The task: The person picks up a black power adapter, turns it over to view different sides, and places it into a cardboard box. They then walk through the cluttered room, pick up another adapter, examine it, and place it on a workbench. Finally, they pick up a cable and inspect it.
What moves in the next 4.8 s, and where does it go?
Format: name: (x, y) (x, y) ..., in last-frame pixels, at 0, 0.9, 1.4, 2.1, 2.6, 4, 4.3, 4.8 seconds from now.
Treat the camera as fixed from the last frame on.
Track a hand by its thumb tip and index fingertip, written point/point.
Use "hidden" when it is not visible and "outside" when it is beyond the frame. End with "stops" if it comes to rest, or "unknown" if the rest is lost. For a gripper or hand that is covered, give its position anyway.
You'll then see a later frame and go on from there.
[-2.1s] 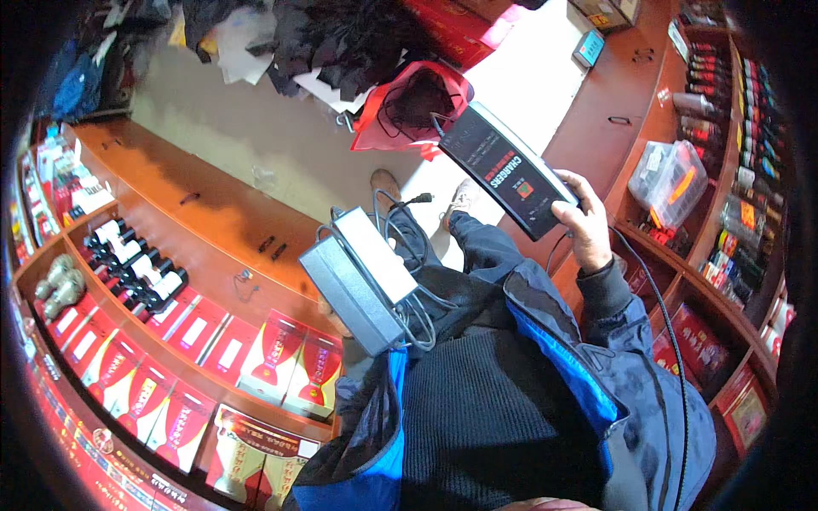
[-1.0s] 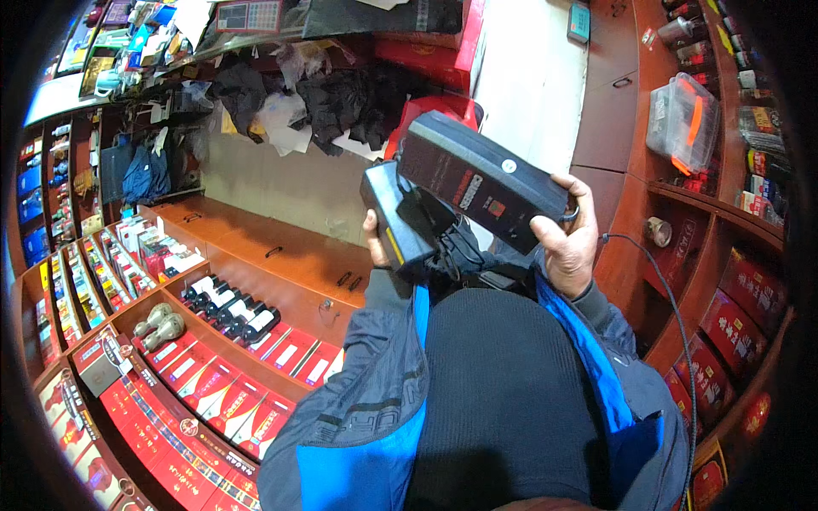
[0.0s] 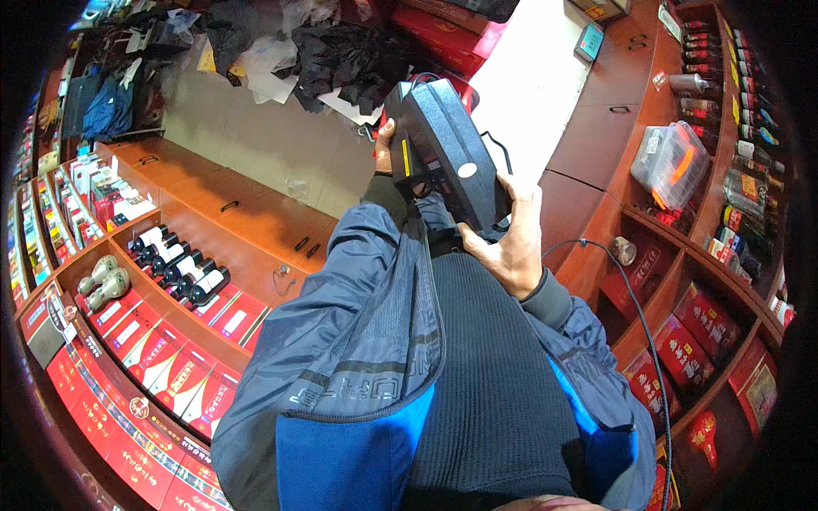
large black battery charger with cord: (454, 156) (460, 152) (507, 146) (516, 186) (511, 186) hidden hidden hidden
bunch of two black power adapters with cords: (404, 147) (403, 140) (402, 155) (414, 197) (434, 200) (327, 229) (323, 232) (317, 239)
left hand: (386, 121)/(417, 113) (384, 123)/(418, 111) (371, 138)/(405, 126) (377, 173)/(407, 171) (402, 185)/(426, 180) (291, 254)/(308, 224) (288, 255)/(305, 227) (286, 262)/(301, 233)
right hand: (469, 229)/(503, 172) (477, 224)/(510, 170) (552, 190)/(573, 140) (566, 164)/(559, 162) (553, 145)/(546, 141) (753, 228)/(718, 77) (756, 252)/(754, 92) unknown

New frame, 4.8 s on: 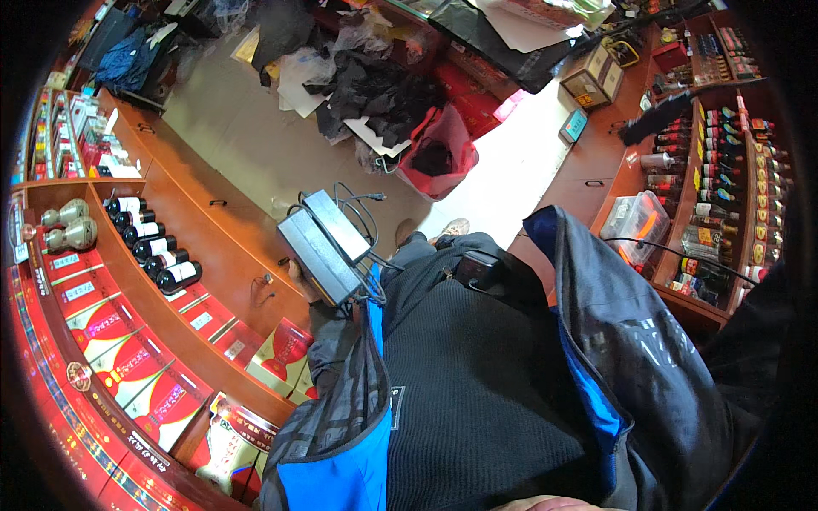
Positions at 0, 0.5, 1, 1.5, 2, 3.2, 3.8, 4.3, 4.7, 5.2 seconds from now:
large black battery charger with cord: hidden hidden outside (441, 109) (427, 155) hidden hidden hidden hidden hidden
bunch of two black power adapters with cords: (325, 247) (327, 245) (330, 266) (357, 338) (423, 354) (454, 460) (393, 507) outside outside outside
left hand: (288, 262)/(307, 238) (288, 262)/(307, 236) (295, 284)/(311, 260) (326, 352)/(332, 325) (402, 384)/(400, 359) (442, 464)/(423, 448) outside outside outside outside
right hand: (695, 151)/(696, 95) (669, 126)/(678, 67) (588, 61)/(600, 6) (438, 121)/(444, 95) (445, 171)/(443, 159) (393, 467)/(364, 464) (377, 495)/(384, 492) outside outside outside

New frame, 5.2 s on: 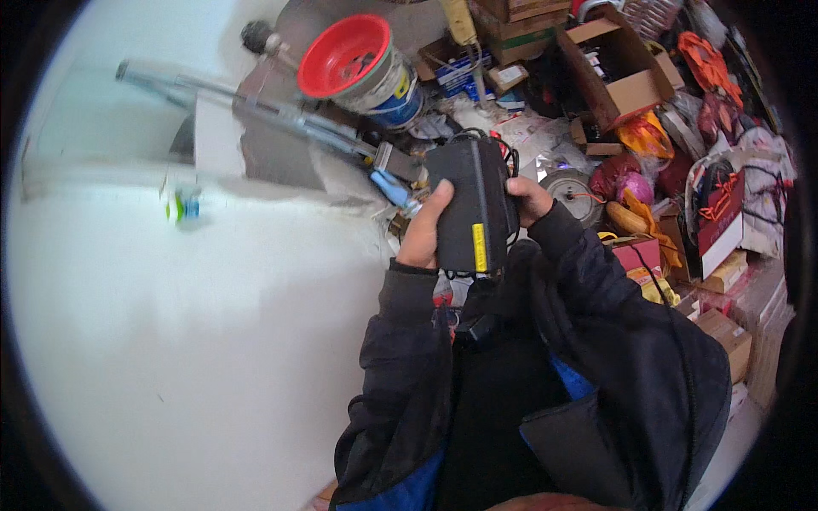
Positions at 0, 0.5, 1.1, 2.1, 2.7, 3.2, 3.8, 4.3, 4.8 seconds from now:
bunch of two black power adapters with cords: (469, 204) (565, 53) (600, 15) (624, 2) (619, 43) (614, 35) (606, 38) (601, 45) (602, 51)
left hand: (443, 187)/(466, 184) (570, 70)/(552, 48) (576, 6)/(583, 22) outside/(620, 31) (613, 44)/(610, 58) (600, 32)/(596, 33) (600, 36)/(598, 42) (595, 46)/(593, 43) (586, 49)/(590, 44)
right hand: (507, 187)/(477, 181) (576, 76)/(557, 74) (621, 49)/(603, 46) (613, 13)/(639, 45) (619, 51)/(615, 59) (605, 40)/(603, 49) (609, 36)/(607, 39) (609, 55)/(615, 59) (606, 70)/(612, 78)

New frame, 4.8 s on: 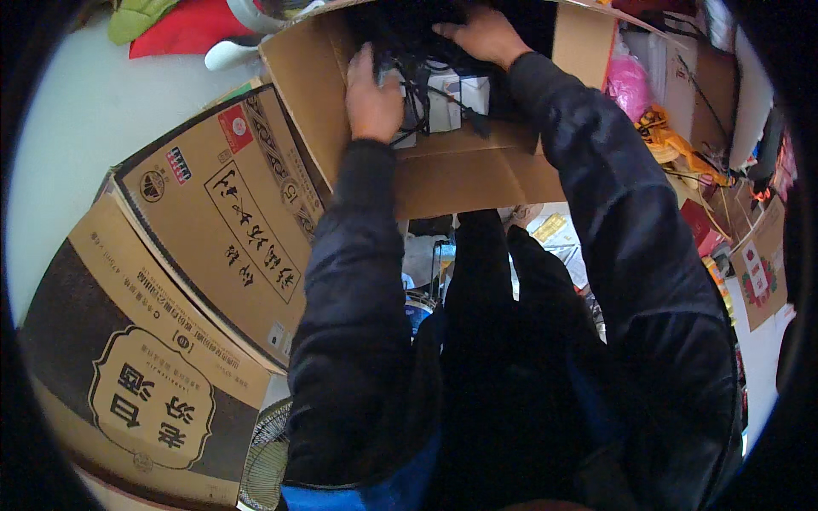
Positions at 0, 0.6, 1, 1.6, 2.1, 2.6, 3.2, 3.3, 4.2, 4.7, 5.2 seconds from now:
bunch of two black power adapters with cords: (415, 45) (466, 61) (466, 61) (466, 61) hidden hidden hidden hidden hidden hidden hidden
left hand: (397, 77)/(373, 50) (445, 207)/(427, 175) (497, 304)/(489, 282) (645, 274)/(656, 243) (658, 342)/(663, 329) (720, 360)/(732, 350) unknown
right hand: (444, 32)/(455, 17) (609, 260)/(610, 236) (615, 331)/(620, 315) (629, 377)/(635, 366) (665, 426)/(668, 420) (717, 391)/(721, 386) (758, 360)/(759, 355) (766, 352)/(767, 348) (783, 295)/(783, 291) unknown

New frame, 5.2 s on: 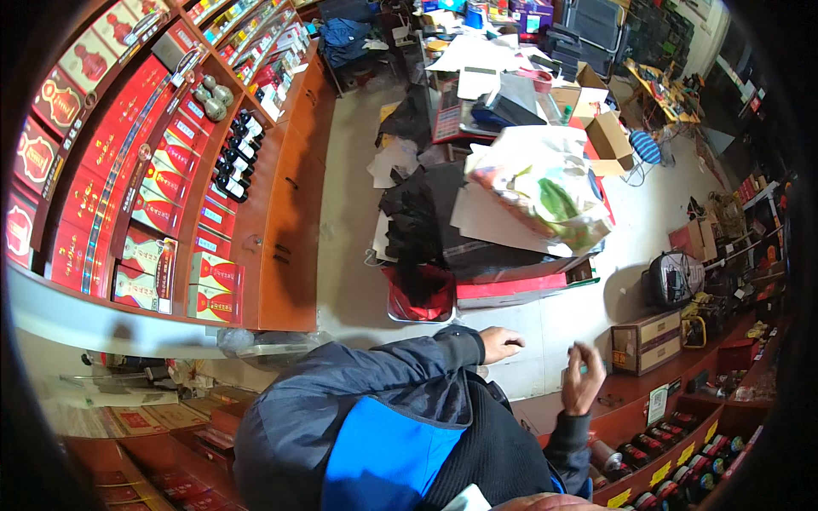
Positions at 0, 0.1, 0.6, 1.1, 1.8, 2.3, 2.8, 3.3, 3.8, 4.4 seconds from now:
left hand: (517, 350)/(521, 345) (541, 346)/(546, 342) (625, 296)/(627, 296) (593, 262)/(592, 268) (599, 260)/(596, 265) (593, 242)/(590, 244) (644, 197)/(643, 196) (647, 207)/(645, 205) (634, 196)/(633, 190) (643, 168)/(639, 168)
right hand: (577, 355)/(578, 351) (605, 334)/(605, 328) (670, 346)/(669, 344) (693, 311)/(690, 316) (704, 253)/(711, 262) (711, 256)/(712, 266) (711, 287)/(710, 297) (711, 279)/(711, 288) (710, 277)/(711, 286) (707, 232)/(709, 241)

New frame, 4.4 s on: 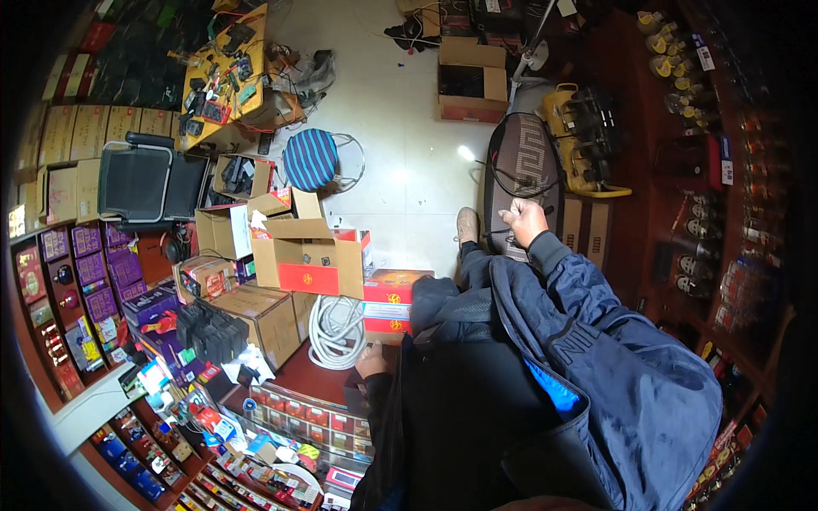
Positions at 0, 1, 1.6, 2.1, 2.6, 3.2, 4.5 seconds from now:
left hand: (378, 340)/(379, 350) (282, 195)/(271, 208) (282, 171)/(277, 179) (281, 134)/(275, 143) (273, 124)/(271, 137) (284, 170)/(287, 179) (325, 133)/(344, 128)
right hand: (503, 212)/(519, 220) (424, 100)/(438, 108) (401, 47)/(412, 51) (389, 24)/(401, 27) (361, 12)/(367, 12) (284, 35)/(294, 25) (261, 62)/(260, 48)

